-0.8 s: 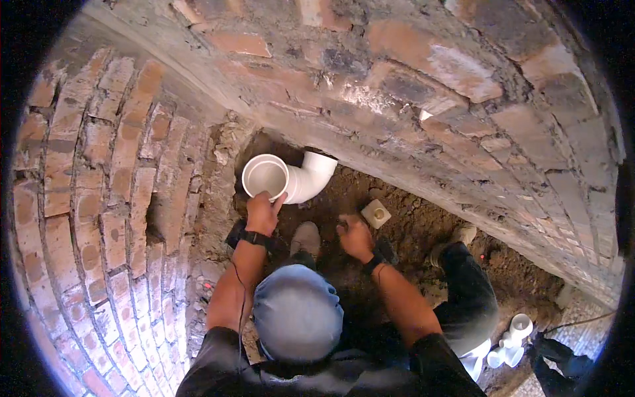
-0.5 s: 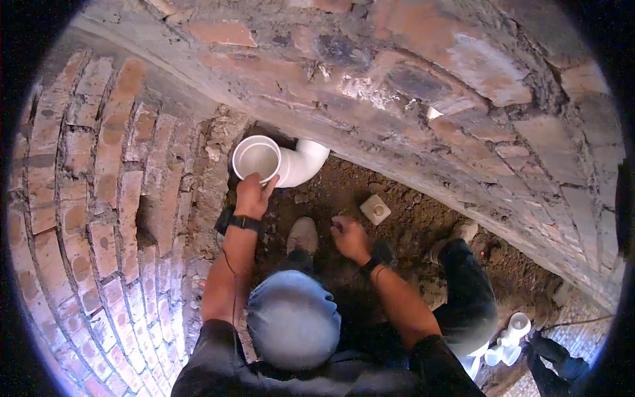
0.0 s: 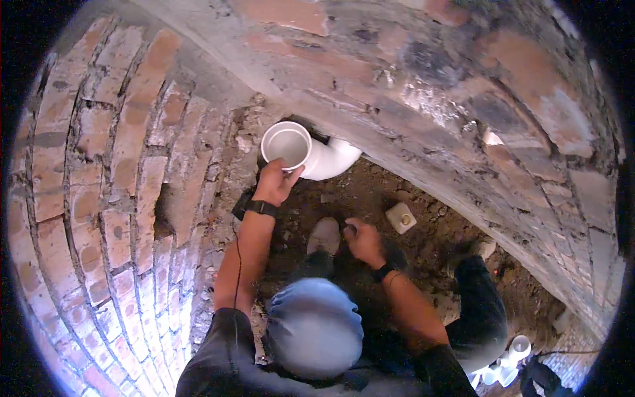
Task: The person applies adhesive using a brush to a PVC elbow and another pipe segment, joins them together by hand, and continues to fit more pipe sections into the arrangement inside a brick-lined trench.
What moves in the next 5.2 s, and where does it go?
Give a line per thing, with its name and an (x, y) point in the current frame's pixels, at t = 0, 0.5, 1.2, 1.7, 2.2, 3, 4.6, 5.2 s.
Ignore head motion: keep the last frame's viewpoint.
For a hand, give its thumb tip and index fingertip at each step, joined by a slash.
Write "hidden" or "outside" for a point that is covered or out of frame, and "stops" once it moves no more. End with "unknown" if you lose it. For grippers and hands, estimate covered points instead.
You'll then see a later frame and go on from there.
left hand: (296, 162)/(298, 155) (293, 167)/(296, 164) (289, 166)/(293, 160) (292, 166)/(296, 160) (294, 163)/(297, 159) (297, 162)/(299, 162) (296, 166)/(298, 161) (309, 174)/(305, 171)
right hand: (350, 228)/(352, 219) (349, 236)/(350, 228) (351, 240)/(352, 232) (348, 242)/(349, 235) (342, 232)/(343, 225) (334, 241)/(337, 236) (345, 241)/(345, 234) (346, 241)/(348, 236)

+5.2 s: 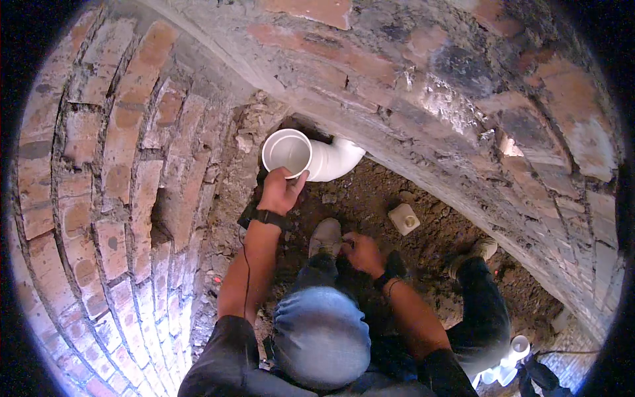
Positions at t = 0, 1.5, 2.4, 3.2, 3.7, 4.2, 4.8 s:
left hand: (306, 175)/(302, 172) (301, 177)/(295, 174) (297, 174)/(298, 169) (282, 165)/(287, 162) (276, 170)/(281, 167) (279, 168)/(283, 163) (278, 169)/(282, 156)
right hand: (345, 242)/(346, 237) (350, 244)/(352, 238) (304, 184)/(302, 167) (304, 181)/(303, 171) (298, 185)/(297, 173) (310, 218)/(313, 194) (322, 246)/(322, 226)

